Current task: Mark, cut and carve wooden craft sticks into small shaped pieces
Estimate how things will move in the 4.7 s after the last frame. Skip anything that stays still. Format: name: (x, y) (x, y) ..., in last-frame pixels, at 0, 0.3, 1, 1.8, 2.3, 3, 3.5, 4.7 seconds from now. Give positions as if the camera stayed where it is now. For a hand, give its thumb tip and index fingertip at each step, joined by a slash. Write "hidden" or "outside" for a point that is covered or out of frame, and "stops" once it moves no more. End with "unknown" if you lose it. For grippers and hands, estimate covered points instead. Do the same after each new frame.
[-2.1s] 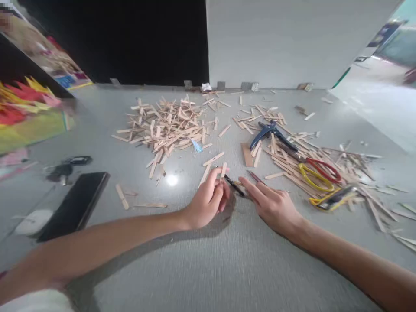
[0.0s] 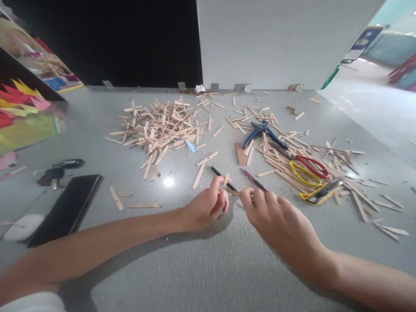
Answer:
yellow pencil: (238, 193) (237, 191) (235, 192) (234, 187) (233, 187) (230, 188) hidden (229, 190)
left hand: (229, 192)/(232, 185) (231, 192)/(235, 188) (231, 194)/(234, 177) (228, 190)/(232, 175) (226, 190)/(230, 175) (225, 192)/(229, 177) stops
right hand: (261, 197)/(254, 201) (258, 193)/(252, 203) (253, 193)/(246, 200) (247, 187)/(241, 190) (244, 188)/(239, 191) stops

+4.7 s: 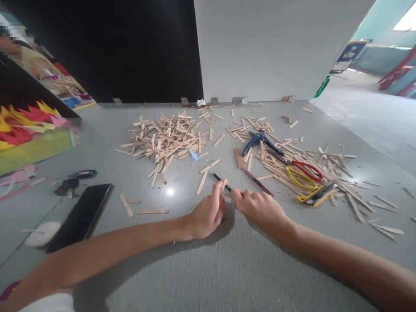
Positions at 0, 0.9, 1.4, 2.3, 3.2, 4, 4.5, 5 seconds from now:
wooden craft stick: (224, 186) (225, 186) (224, 186) (227, 187) (228, 189) (225, 187) (218, 177) (218, 176)
left hand: (225, 199)/(228, 183) (224, 200)/(229, 184) (222, 201)/(227, 184) (227, 200)/(233, 180) (232, 207)/(235, 189) (229, 203)/(232, 188) (221, 191)/(224, 179) (220, 191)/(223, 178)
right hand: (244, 193)/(239, 197) (243, 195)/(238, 200) (238, 194)/(236, 198) (237, 192)/(235, 194) (245, 195)/(241, 199) (242, 194)/(234, 192) (228, 187)/(223, 181) (229, 184)/(224, 180)

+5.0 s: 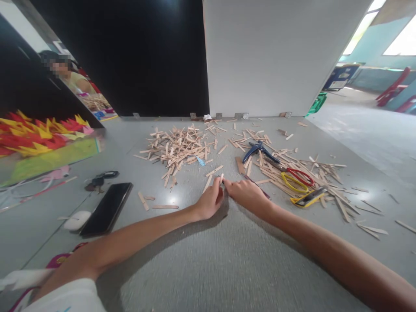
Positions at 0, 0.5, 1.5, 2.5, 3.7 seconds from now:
wooden craft stick: (221, 180) (220, 180) (224, 178) (219, 159) (232, 181)
left hand: (223, 193)/(226, 182) (222, 193)/(226, 181) (227, 185)/(227, 179) (216, 170)/(225, 168) (231, 180)/(228, 190)
right hand: (231, 187)/(226, 184) (231, 186)/(226, 184) (230, 183)/(229, 186) (233, 181)/(233, 186) (223, 206)/(217, 206)

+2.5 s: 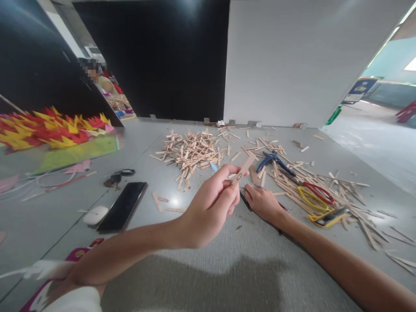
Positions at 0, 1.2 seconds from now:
wooden craft stick: (244, 169) (250, 191)
left hand: (241, 180)/(249, 178) (250, 190)/(245, 200)
right hand: (246, 190)/(245, 195) (237, 216)/(230, 215)

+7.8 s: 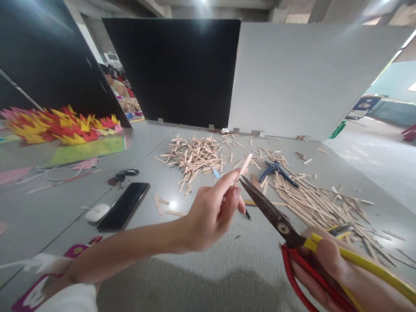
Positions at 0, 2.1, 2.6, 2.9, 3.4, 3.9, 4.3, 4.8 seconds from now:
wooden craft stick: (244, 168) (242, 159) (244, 161) (245, 160) (247, 161) (244, 160) (245, 159) (248, 158)
scissors with red and yellow handles: hidden (292, 227) (291, 225) (291, 223) (291, 220) (284, 226) (284, 221) (286, 220)
left hand: (241, 191)/(249, 179) (241, 172)/(247, 169) (243, 176)/(247, 173) (246, 176)/(250, 173) (246, 178)/(248, 176) (240, 181)/(246, 176) (235, 178)/(242, 175) (230, 175)/(240, 172)

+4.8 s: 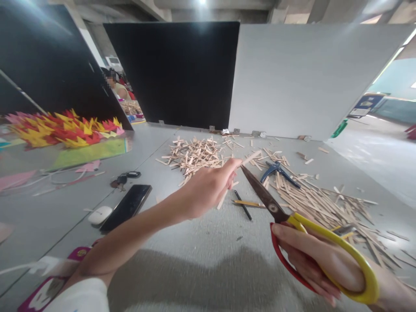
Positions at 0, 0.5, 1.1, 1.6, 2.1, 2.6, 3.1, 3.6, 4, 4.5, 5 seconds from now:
wooden craft stick: (248, 159) (242, 157) (239, 157) (243, 161) (242, 160) (239, 161) (242, 160) (245, 161) (240, 161) (233, 157) (234, 162)
scissors with red and yellow handles: (287, 222) (286, 222) (284, 226) (284, 226) (275, 229) (270, 229) (278, 220) (282, 216) (279, 216) (277, 210) (278, 217)
left hand: (231, 176)/(240, 174) (238, 172)/(239, 173) (238, 173)/(242, 173) (239, 178)/(242, 176) (237, 180)/(242, 173) (239, 176)/(243, 173) (239, 177)/(243, 177) (233, 171)/(241, 172) (230, 166)/(234, 174) (226, 161)/(228, 174) (232, 167)/(228, 179)
right hand: (267, 222)/(319, 283) (280, 217)/(302, 272) (285, 223)/(298, 277) (284, 220)/(298, 280) (271, 223)/(291, 282) (265, 225)/(291, 287) (263, 215)/(297, 277) (273, 211)/(303, 258) (281, 198)/(295, 256) (278, 196)/(287, 250) (278, 206)/(292, 264)

